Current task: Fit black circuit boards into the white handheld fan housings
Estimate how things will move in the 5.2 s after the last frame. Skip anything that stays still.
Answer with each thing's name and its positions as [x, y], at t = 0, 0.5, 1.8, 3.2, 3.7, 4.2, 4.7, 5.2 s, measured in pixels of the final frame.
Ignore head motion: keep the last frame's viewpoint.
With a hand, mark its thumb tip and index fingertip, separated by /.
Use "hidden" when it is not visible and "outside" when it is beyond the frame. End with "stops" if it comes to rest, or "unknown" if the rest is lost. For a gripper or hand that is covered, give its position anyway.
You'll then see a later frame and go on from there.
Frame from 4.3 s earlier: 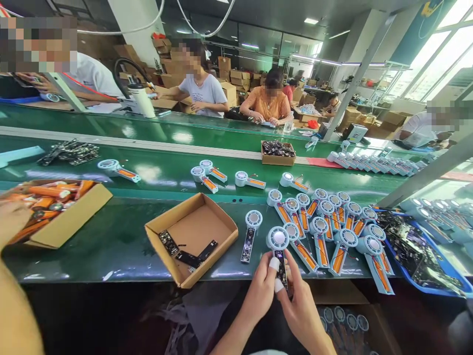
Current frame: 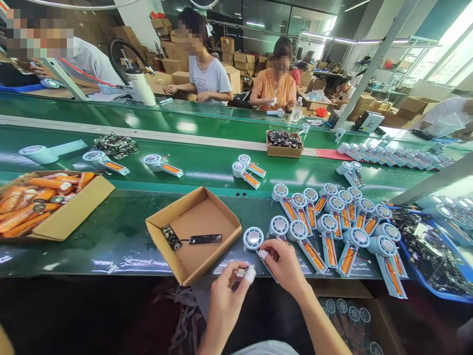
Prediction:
black circuit board: [241, 272] [239, 263] [246, 267] [247, 263] [244, 259] [239, 260] [239, 267] [238, 265]
left hand: [250, 272]/[248, 268] [241, 267]/[245, 258] [247, 264]/[250, 277] [240, 266]/[245, 277] [240, 264]/[248, 265] [235, 264]/[243, 258] [245, 263]/[251, 265] [242, 264]/[245, 254]
right hand: [263, 253]/[258, 251] [261, 258]/[251, 260] [257, 261]/[251, 267] [258, 257]/[247, 261] [268, 250]/[259, 245] [264, 262]/[249, 269] [256, 260]/[246, 263] [260, 255]/[252, 258]

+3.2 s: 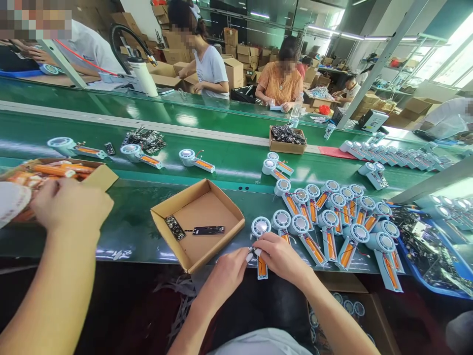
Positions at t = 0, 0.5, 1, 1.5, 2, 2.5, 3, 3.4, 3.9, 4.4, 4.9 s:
black circuit board: [251, 253] [247, 250] [243, 250] [244, 257] [243, 255] [242, 256] [244, 253] [245, 259] [241, 257] [244, 252] [243, 254]
left hand: [244, 256]/[248, 267] [244, 254]/[251, 256] [239, 254]/[247, 249] [249, 253]/[255, 255] [247, 254]/[249, 245] [253, 251]/[255, 252] [248, 254]/[247, 243] [245, 258]/[253, 245] [247, 254]/[255, 246] [243, 254]/[250, 238] [233, 266]/[256, 252]
right hand: [261, 248]/[251, 251] [272, 242]/[263, 236] [267, 253]/[253, 259] [260, 250]/[250, 253] [263, 246]/[256, 249] [261, 248]/[252, 252] [259, 247]/[252, 250] [260, 246]/[255, 251] [259, 244]/[250, 248] [266, 257]/[254, 260] [261, 244]/[254, 243]

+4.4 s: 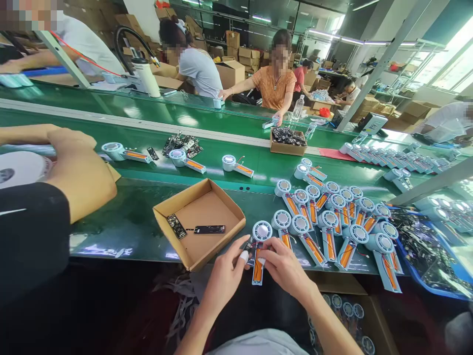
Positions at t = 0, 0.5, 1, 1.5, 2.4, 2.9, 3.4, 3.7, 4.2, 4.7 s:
pale blue fan housing with orange battery: [260, 247] [262, 247] [264, 247] [262, 247] [264, 246] [264, 249] [259, 246] [251, 243] [253, 248] [258, 245]
black circuit board: [246, 251] [245, 253] [247, 254] [251, 256] [253, 250] [281, 284] [280, 271] [272, 250] [256, 262] [265, 255]
left hand: [245, 253]/[251, 238] [235, 265]/[258, 252] [244, 257]/[251, 246] [247, 261]/[256, 250] [249, 255]/[258, 248] [271, 259]/[271, 251] [258, 250]/[261, 244] [251, 246]/[252, 241] [250, 248]/[260, 246] [258, 251]/[258, 241]
right hand: [267, 257]/[256, 260] [262, 244]/[256, 243] [264, 251]/[257, 250] [259, 250]/[253, 254] [257, 246]/[252, 251] [260, 258]/[261, 262] [265, 254]/[267, 248] [272, 249]/[269, 251] [253, 266]/[265, 283] [263, 254]/[265, 266]

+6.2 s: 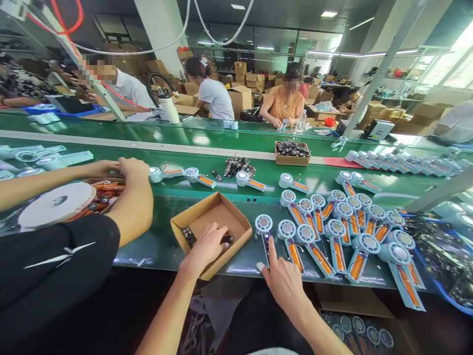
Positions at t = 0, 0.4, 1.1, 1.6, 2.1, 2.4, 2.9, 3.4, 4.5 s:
pale blue fan housing with orange battery: [290, 242] [291, 243] [293, 247] [293, 260] [286, 257] [285, 252] [285, 249] [288, 255] [285, 255]
black circuit board: [225, 239] [218, 220] [294, 277] [284, 276] [274, 272] [272, 272] [269, 263] [274, 272] [280, 266]
left hand: [222, 240]/[227, 236] [225, 224]/[219, 224] [295, 272]/[297, 261] [290, 265]/[289, 262] [283, 263]/[280, 261] [281, 264]/[279, 262] [277, 258]/[278, 258] [281, 266]/[280, 264] [278, 272]/[284, 278]
right hand: [267, 265]/[269, 239] [308, 259]/[296, 249] [307, 269]/[297, 254] [307, 279]/[299, 268] [290, 272]/[281, 259] [291, 273]/[281, 258] [290, 271]/[280, 256] [288, 273]/[275, 264] [288, 268]/[282, 273]

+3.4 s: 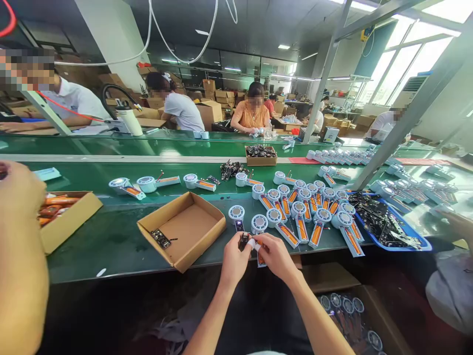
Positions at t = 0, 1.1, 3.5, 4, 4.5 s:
bunch of black circuit boards: [234, 170] [234, 170] [251, 170] [247, 167] [247, 164]
left hand: [252, 240]/[252, 241] [251, 247]/[257, 254] [246, 164]/[241, 164] [256, 159]/[251, 158] [242, 161]/[238, 161]
right hand: [259, 247]/[248, 241] [260, 244]/[255, 249] [249, 164]/[252, 165] unknown

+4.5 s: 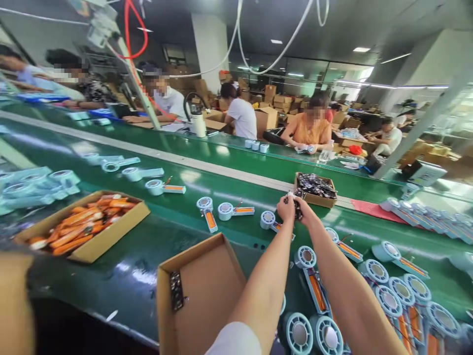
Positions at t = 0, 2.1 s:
left hand: [289, 198]/[284, 196] [311, 173]/[308, 169]

